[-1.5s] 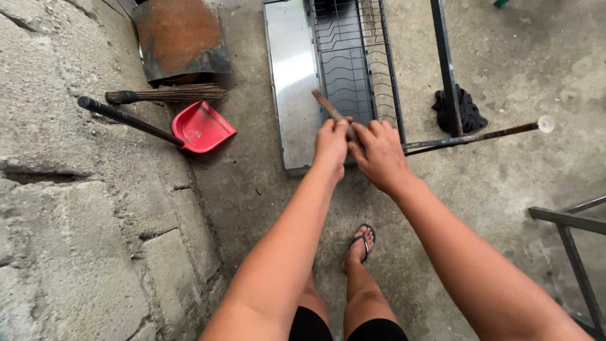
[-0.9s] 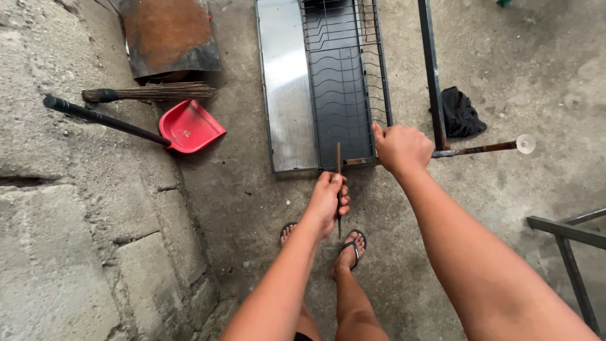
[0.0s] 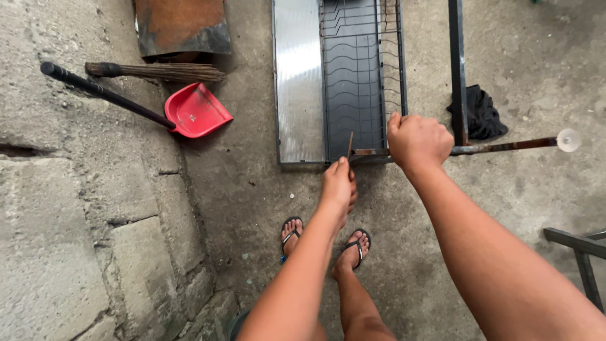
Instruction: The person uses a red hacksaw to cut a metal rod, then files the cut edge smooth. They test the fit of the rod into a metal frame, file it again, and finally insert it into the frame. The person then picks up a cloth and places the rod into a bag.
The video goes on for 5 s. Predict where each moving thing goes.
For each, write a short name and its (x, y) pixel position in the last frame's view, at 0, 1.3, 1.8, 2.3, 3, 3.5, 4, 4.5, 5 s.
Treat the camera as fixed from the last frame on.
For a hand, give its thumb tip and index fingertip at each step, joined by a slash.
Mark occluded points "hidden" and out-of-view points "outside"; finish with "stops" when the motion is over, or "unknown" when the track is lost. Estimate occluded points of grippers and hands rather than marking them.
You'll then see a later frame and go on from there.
rusty flat metal file: (347, 170) (344, 169) (345, 175) (321, 171) outside outside outside hidden hidden
left hand: (341, 162)/(350, 181) (348, 161)/(345, 171) (344, 168)/(344, 179) (319, 161)/(329, 169) outside outside outside outside (554, 305)/(552, 294)
right hand: (396, 116)/(408, 134) (382, 118)/(389, 132) (378, 121)/(387, 135) (376, 127)/(386, 131) outside outside outside outside outside

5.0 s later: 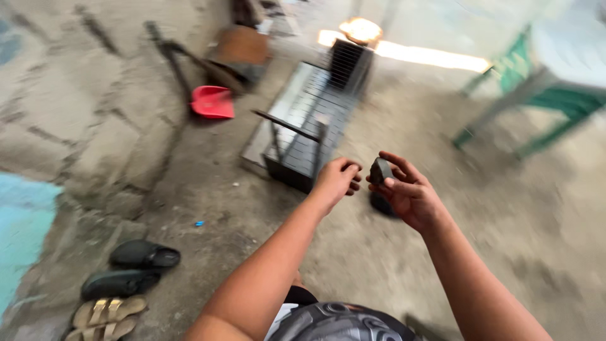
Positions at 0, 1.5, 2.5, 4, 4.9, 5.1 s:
small grey stone: (381, 171) (195, 132) (204, 133) (198, 130) (211, 131) (209, 132)
left hand: (356, 166)/(361, 169) (219, 152)/(228, 153) (234, 145)/(234, 149) (234, 145)/(230, 149) (241, 143)/(231, 149) (238, 143)/(234, 148)
right hand: (388, 181)/(381, 154) (207, 141)/(197, 133) (201, 133)/(208, 134) (197, 135)/(203, 134) (202, 136)/(206, 136) (203, 133)/(207, 134)

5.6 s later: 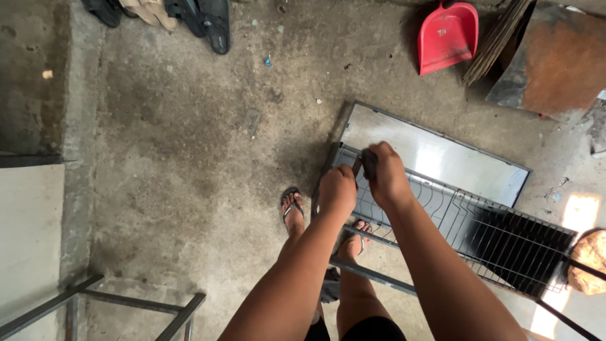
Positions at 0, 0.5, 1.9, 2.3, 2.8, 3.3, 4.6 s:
small grey stone: (369, 163) (363, 152) (359, 143) (363, 163) (368, 159) (364, 157) (357, 162)
right hand: (373, 146)/(369, 150) (355, 144)/(364, 144) (351, 145)/(358, 143) (360, 144)/(357, 154) (367, 140)/(366, 147) (370, 140)/(369, 147) (353, 153)/(362, 154)

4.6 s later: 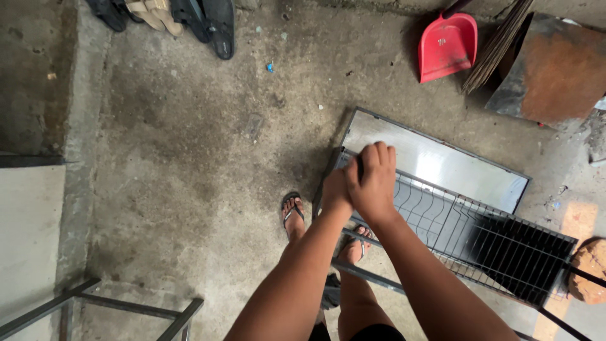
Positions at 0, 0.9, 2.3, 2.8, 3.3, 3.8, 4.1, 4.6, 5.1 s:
small grey stone: (360, 167) hidden hidden hidden hidden (368, 152) hidden hidden hidden
left hand: (361, 173)/(355, 180) (357, 178)/(352, 178) (371, 186)/(358, 178) (362, 179)/(357, 180) (362, 180)/(356, 182) (361, 177)/(356, 178) (363, 178)/(357, 177) (370, 172)/(362, 173) (368, 177)/(363, 179)
right hand: (356, 158)/(364, 159) (356, 142)/(360, 149) (374, 154)/(372, 157) (354, 154)/(353, 153) (354, 159)/(352, 156) (357, 155)/(354, 155) (367, 145)/(362, 146) (351, 153)/(349, 157) (366, 143)/(360, 149)

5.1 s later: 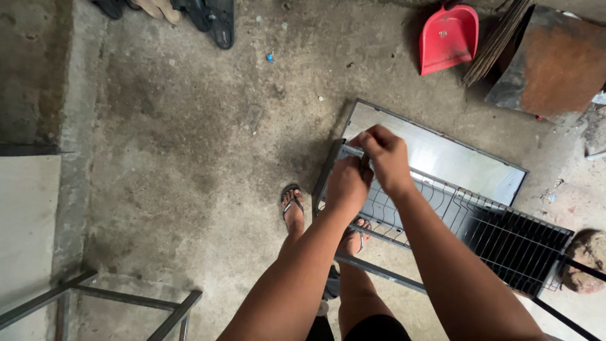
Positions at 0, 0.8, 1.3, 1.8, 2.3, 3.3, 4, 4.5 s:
small grey stone: hidden hidden (372, 139) (372, 154) (368, 152) (367, 151) (368, 144) (378, 150)
right hand: (368, 134)/(362, 140) (360, 141)/(353, 141) (364, 136)/(354, 139) (380, 135)/(358, 139) (375, 131)/(358, 134) (374, 129)/(357, 135) (372, 129)/(357, 136) (382, 131)/(362, 138)

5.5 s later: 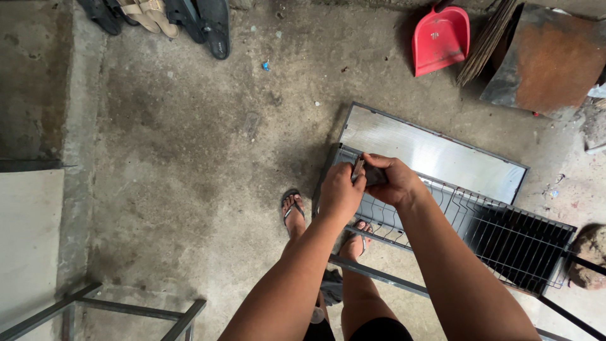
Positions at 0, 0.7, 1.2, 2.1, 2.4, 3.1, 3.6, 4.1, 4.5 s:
small grey stone: (374, 174) (360, 141) (362, 140) (361, 139) (362, 140) (364, 138) (380, 165) (381, 158) (366, 157)
right hand: (365, 154)/(362, 158) (343, 143)/(360, 149) (349, 142)/(365, 147) (350, 142)/(363, 149) (349, 140)/(362, 148) (356, 137)/(365, 145) (367, 163)/(359, 153) (377, 137)/(373, 140) (365, 133)/(364, 147)

